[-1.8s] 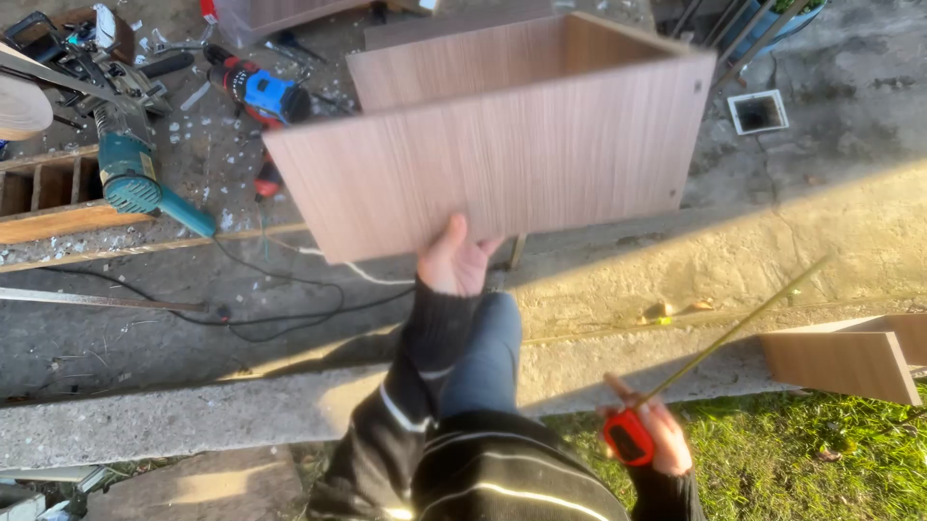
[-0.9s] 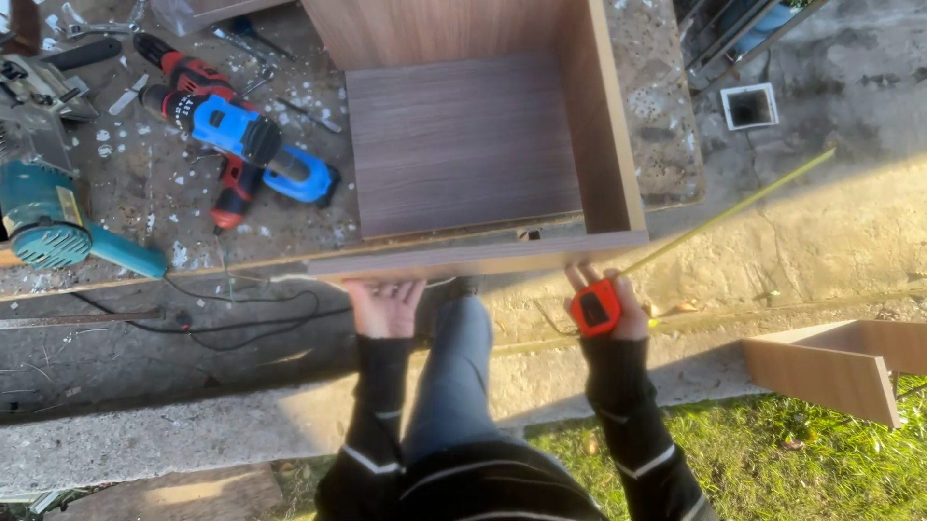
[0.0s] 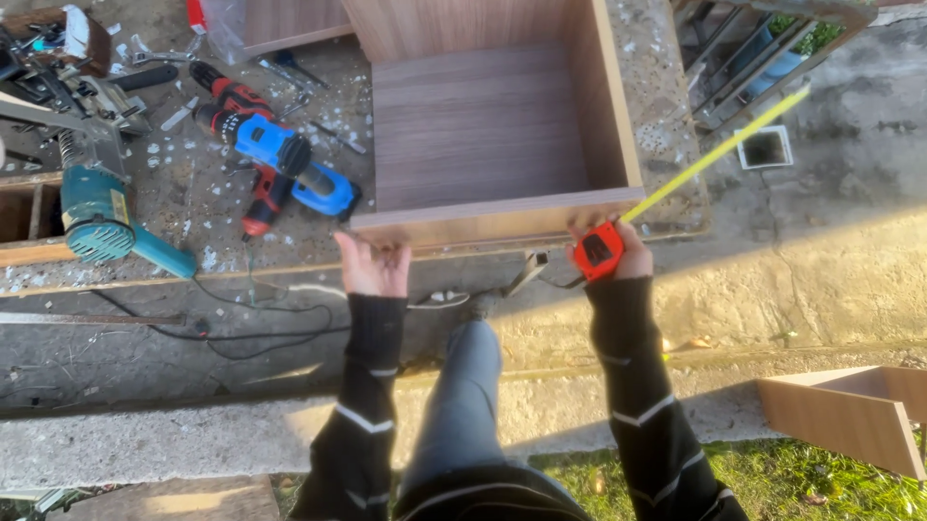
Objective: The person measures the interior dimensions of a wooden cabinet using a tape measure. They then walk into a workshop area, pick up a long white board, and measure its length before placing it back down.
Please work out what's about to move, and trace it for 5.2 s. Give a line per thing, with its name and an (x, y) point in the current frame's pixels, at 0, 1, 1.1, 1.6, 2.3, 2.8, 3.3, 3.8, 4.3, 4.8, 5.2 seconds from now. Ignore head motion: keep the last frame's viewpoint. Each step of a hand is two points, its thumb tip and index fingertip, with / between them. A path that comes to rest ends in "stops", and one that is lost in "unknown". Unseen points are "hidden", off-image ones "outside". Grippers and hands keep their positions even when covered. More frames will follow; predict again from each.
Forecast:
red tape measure with yellow blade: (597, 252) (556, 237) (565, 214) (631, 264) (642, 268) (644, 263) (642, 254) (630, 270) stops
left hand: (335, 239)/(373, 229) (548, 156)/(545, 176) (551, 122)/(550, 139) (556, 39)/(555, 57) (593, 85)/(596, 95) (604, 140)/(605, 151) (605, 133)/(606, 146) (584, 138)/(593, 155) (600, 164)/(607, 165) (628, 127)/(611, 117) (629, 130)/(605, 122)
right hand: (618, 224)/(607, 221) (534, 244)/(548, 238) (540, 225)/(566, 210) (605, 310)/(621, 300) (613, 290)/(625, 292) (620, 258)/(630, 272) (618, 253)/(628, 267) (608, 264)/(619, 277) (619, 251)/(631, 263) stops

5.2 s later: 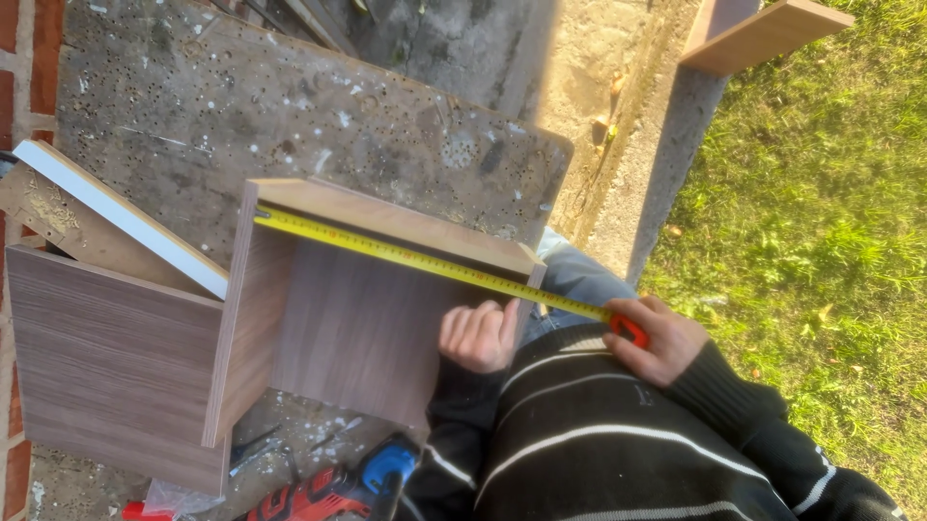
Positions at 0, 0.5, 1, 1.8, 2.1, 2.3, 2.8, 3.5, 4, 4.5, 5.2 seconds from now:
left hand: (515, 298)/(499, 320) (514, 297)/(496, 321) (511, 297)/(492, 309) (514, 296)/(495, 275) (516, 295)/(497, 279) (514, 296)/(487, 289) (512, 294)/(463, 285) (512, 293)/(471, 288) (513, 296)/(473, 290) (510, 294)/(474, 289) (491, 300)/(470, 301)

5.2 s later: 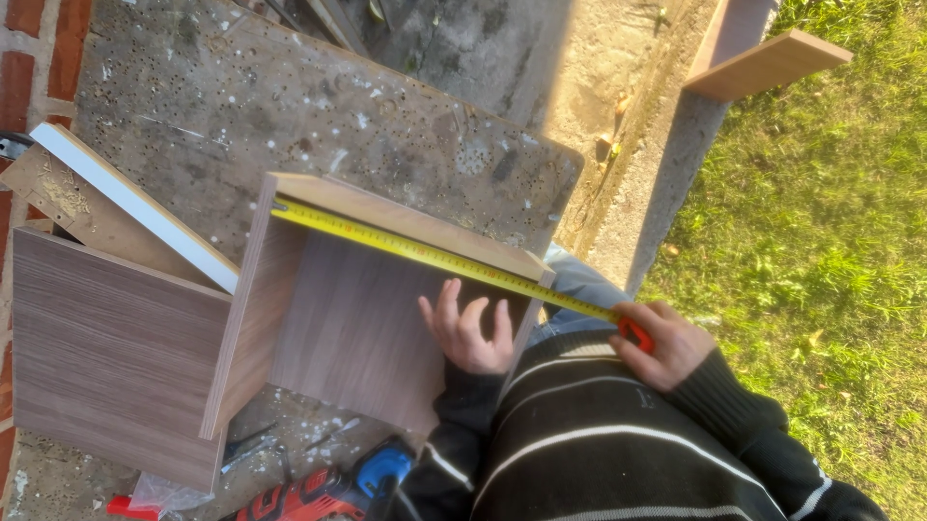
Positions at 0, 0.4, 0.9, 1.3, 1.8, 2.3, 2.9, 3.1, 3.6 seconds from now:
red tape measure with yellow blade: (634, 336) (634, 336) (639, 340) (597, 335) (559, 348) (646, 470) outside outside outside
left hand: (503, 301)/(483, 301) (470, 277)/(471, 271) (464, 273)/(470, 265) (486, 321)/(496, 311) (488, 360)/(507, 344) (593, 446)/(598, 430) (646, 514)/(651, 496) (658, 511)/(658, 495) outside
right hand: (616, 344)/(621, 310) (615, 344)/(619, 311) (618, 351)/(620, 311) (586, 355)/(567, 295) (597, 303)/(532, 297) (567, 427)/(546, 436) outside/(561, 518) outside outside

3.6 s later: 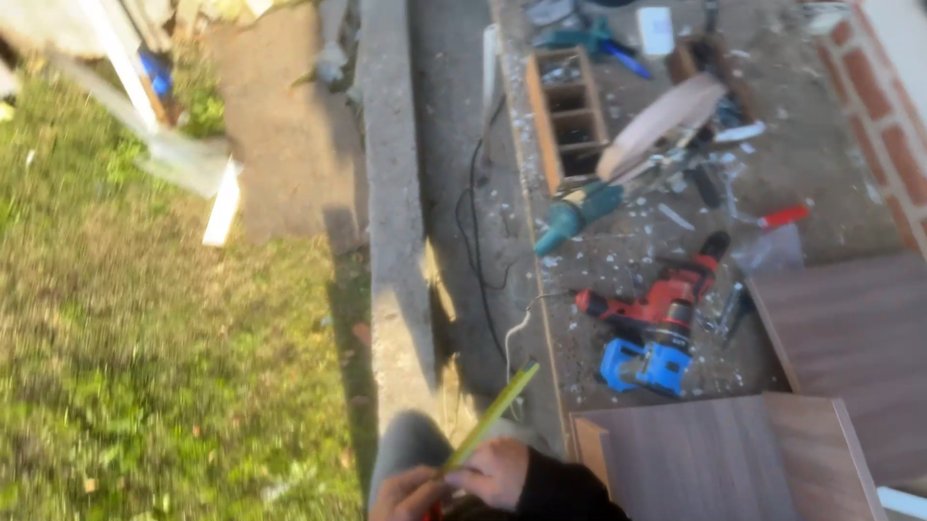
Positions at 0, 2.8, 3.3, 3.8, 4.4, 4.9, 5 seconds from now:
red tape measure with yellow blade: (430, 514) (229, 202) (266, 279) (255, 513) outside outside outside
right hand: (452, 485)/(452, 482) (263, 217)/(284, 213) (244, 265)/(289, 264) (229, 495)/(274, 490) outside outside outside

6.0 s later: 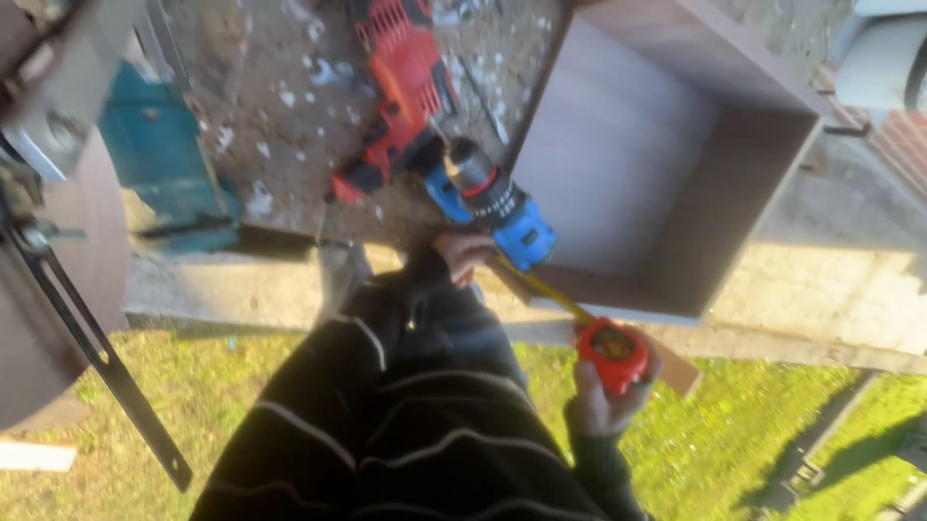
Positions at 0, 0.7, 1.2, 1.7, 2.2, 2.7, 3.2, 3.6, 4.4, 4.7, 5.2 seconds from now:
red tape measure with yellow blade: (613, 353) (592, 363) (588, 362) (590, 360) (596, 358) (599, 355) (597, 352) stops
left hand: (492, 272)/(501, 266) (489, 259)/(499, 244) (487, 260)/(499, 243) (488, 261)/(500, 245) (487, 260)/(500, 243) (479, 260)/(502, 243) (487, 257)/(504, 240) (489, 257)/(504, 239) (485, 255)/(495, 246) stops
right hand: (591, 391)/(636, 356) (546, 366)/(600, 332) (539, 356)/(589, 331) (541, 358)/(591, 330) (545, 354)/(590, 328) (545, 355)/(594, 327) (544, 351)/(590, 322) stops

